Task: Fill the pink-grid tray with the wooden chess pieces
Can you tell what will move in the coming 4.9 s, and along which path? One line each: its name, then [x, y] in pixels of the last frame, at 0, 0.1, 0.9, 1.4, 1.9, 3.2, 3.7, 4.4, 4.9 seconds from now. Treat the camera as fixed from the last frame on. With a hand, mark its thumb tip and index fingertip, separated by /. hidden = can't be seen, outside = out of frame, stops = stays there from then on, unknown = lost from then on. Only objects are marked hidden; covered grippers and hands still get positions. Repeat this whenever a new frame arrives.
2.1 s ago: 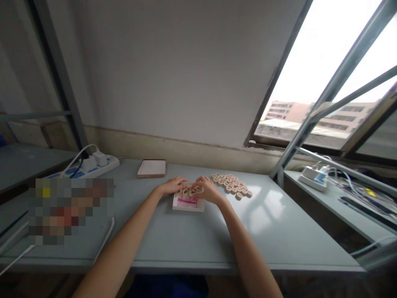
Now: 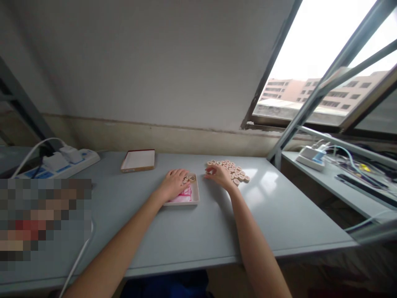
round wooden chess piece: [207, 173] [204, 168] [191, 181] [192, 178] [193, 179] stops
round wooden chess piece: hidden hidden hidden hidden hidden hidden hidden [184, 175] [170, 190]
left hand: [191, 181]/[190, 172] [191, 181]/[190, 172] [190, 182]/[189, 174] [190, 180]/[188, 175] [189, 178]/[188, 173] [194, 176]/[187, 152] [194, 175]/[190, 154] [174, 174]/[174, 172] [173, 174]/[173, 174]
right hand: [205, 174]/[207, 170] [202, 172]/[203, 168] [191, 184]/[188, 179] [193, 183]/[194, 176] [195, 184]/[196, 182] [199, 171]/[197, 171] [215, 169]/[214, 171] [184, 181]/[183, 175] [172, 194]/[178, 193]

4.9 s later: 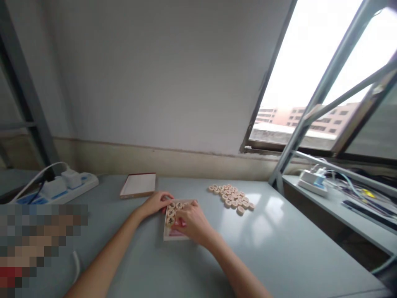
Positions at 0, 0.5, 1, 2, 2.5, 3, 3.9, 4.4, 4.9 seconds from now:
round wooden chess piece: hidden hidden [218, 198] [184, 222] [182, 217] stops
round wooden chess piece: hidden hidden hidden [212, 191] [212, 191] [205, 198] [203, 192] [201, 200] [201, 201]
left hand: [175, 202]/[175, 202] [175, 201]/[174, 203] [175, 201]/[175, 202] [176, 202]/[175, 203] [175, 199]/[174, 203] [171, 199]/[172, 199] [171, 196]/[170, 197] [172, 195]/[168, 198] [172, 193]/[170, 194]
right hand: [174, 227]/[180, 226] [211, 194]/[216, 185] [210, 198]/[212, 195] [181, 225]/[182, 217] [212, 195]/[213, 187] [207, 201]/[203, 197] [203, 194]/[203, 191] [195, 203]/[198, 194] [191, 208]/[194, 197]

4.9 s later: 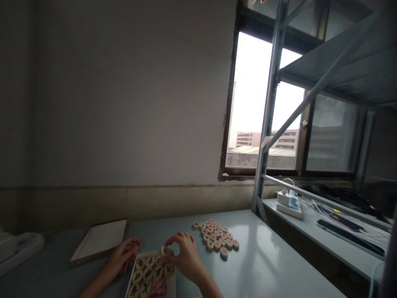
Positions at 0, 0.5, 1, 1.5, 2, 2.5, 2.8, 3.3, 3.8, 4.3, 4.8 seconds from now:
round wooden chess piece: [165, 252] [153, 276] [145, 275] stops
round wooden chess piece: [196, 225] [196, 225] [196, 225] [197, 227] [197, 229] [176, 250] [165, 252] [162, 259] [160, 266] stops
left hand: [139, 245]/[138, 246] [136, 241]/[135, 241] [139, 245]/[138, 241] [142, 255]/[145, 251] [134, 253]/[141, 250] stops
right hand: [162, 262]/[165, 245] [157, 292]/[154, 278] [159, 280]/[161, 262] [171, 256]/[173, 249] [196, 235]/[190, 228] [178, 253]/[179, 245] [167, 258]/[167, 246] [158, 271]/[159, 257] [161, 272]/[163, 262] [159, 266]/[157, 263] [159, 268]/[156, 268]

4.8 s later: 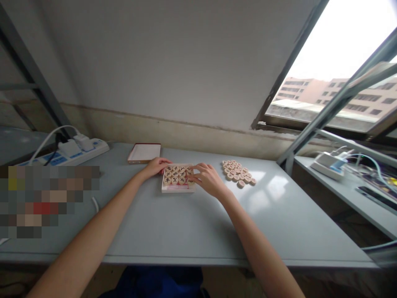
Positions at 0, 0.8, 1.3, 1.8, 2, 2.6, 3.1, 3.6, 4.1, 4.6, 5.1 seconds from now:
round wooden chess piece: hidden hidden [213, 173] [173, 185] [167, 185] stops
round wooden chess piece: hidden hidden hidden hidden hidden [225, 171] [212, 172] [184, 181] [175, 184] stops
right hand: [191, 179]/[188, 178] [219, 165]/[222, 162] [214, 174]/[215, 172] [174, 185]/[178, 185] [169, 193]/[173, 189] [226, 172]/[227, 168] [211, 172]/[213, 170] [181, 183]/[182, 180] [180, 184]/[175, 176] [183, 181]/[181, 179] [179, 185]/[175, 182]

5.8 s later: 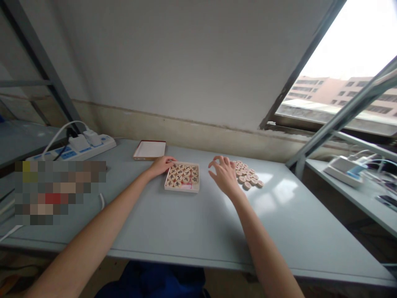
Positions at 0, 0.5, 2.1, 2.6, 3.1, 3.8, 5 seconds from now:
round wooden chess piece: [211, 169] [203, 169] [187, 180] stops
round wooden chess piece: hidden [230, 163] [230, 163] [230, 163] [230, 163] [230, 162] [210, 168]
left hand: [174, 164]/[177, 163] [174, 164]/[177, 163] [174, 164]/[177, 163] [173, 164]/[177, 163] [174, 163]/[177, 163] [172, 163]/[176, 164] [175, 156]/[173, 157]
right hand: [210, 170]/[209, 167] [201, 174]/[199, 168] unknown

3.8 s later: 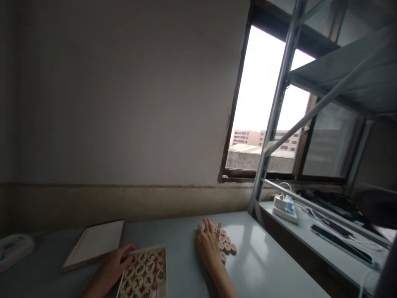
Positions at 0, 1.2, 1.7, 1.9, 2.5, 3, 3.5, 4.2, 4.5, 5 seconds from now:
round wooden chess piece: [200, 230] [180, 246] [162, 260] [164, 268] [161, 272] stops
round wooden chess piece with red character: hidden hidden hidden hidden hidden hidden hidden hidden [206, 251] [183, 246]
left hand: [130, 257]/[136, 254] [135, 244]/[133, 245] [134, 246]/[136, 242] [133, 247]/[136, 236] [134, 248]/[137, 242] [133, 246]/[136, 241] [132, 246]/[136, 242] [134, 241]/[137, 243] [135, 238]/[134, 252] [136, 239]/[136, 249]
right hand: [199, 236]/[197, 226] [181, 252]/[177, 247] [163, 266]/[165, 251] [162, 273]/[167, 258] [160, 272]/[162, 276] [208, 247]/[207, 233] [161, 290]/[156, 275] [194, 253]/[194, 236] [206, 252]/[204, 239] [184, 248]/[182, 240]

